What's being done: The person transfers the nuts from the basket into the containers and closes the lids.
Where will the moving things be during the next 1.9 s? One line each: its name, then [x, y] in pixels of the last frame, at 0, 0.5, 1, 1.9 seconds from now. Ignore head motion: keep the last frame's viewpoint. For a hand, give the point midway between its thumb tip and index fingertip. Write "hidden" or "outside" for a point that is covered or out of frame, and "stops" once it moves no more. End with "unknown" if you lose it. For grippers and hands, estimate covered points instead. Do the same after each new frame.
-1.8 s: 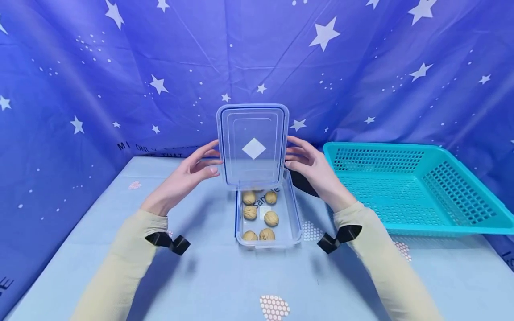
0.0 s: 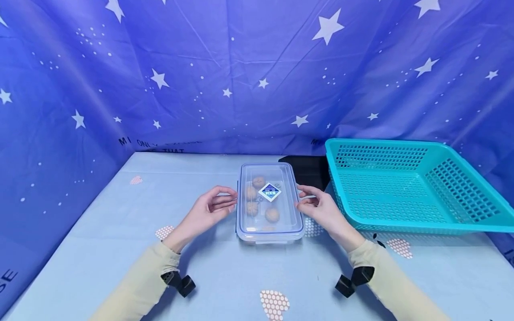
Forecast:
left hand: [237, 204] [245, 203] [244, 194] [244, 191]

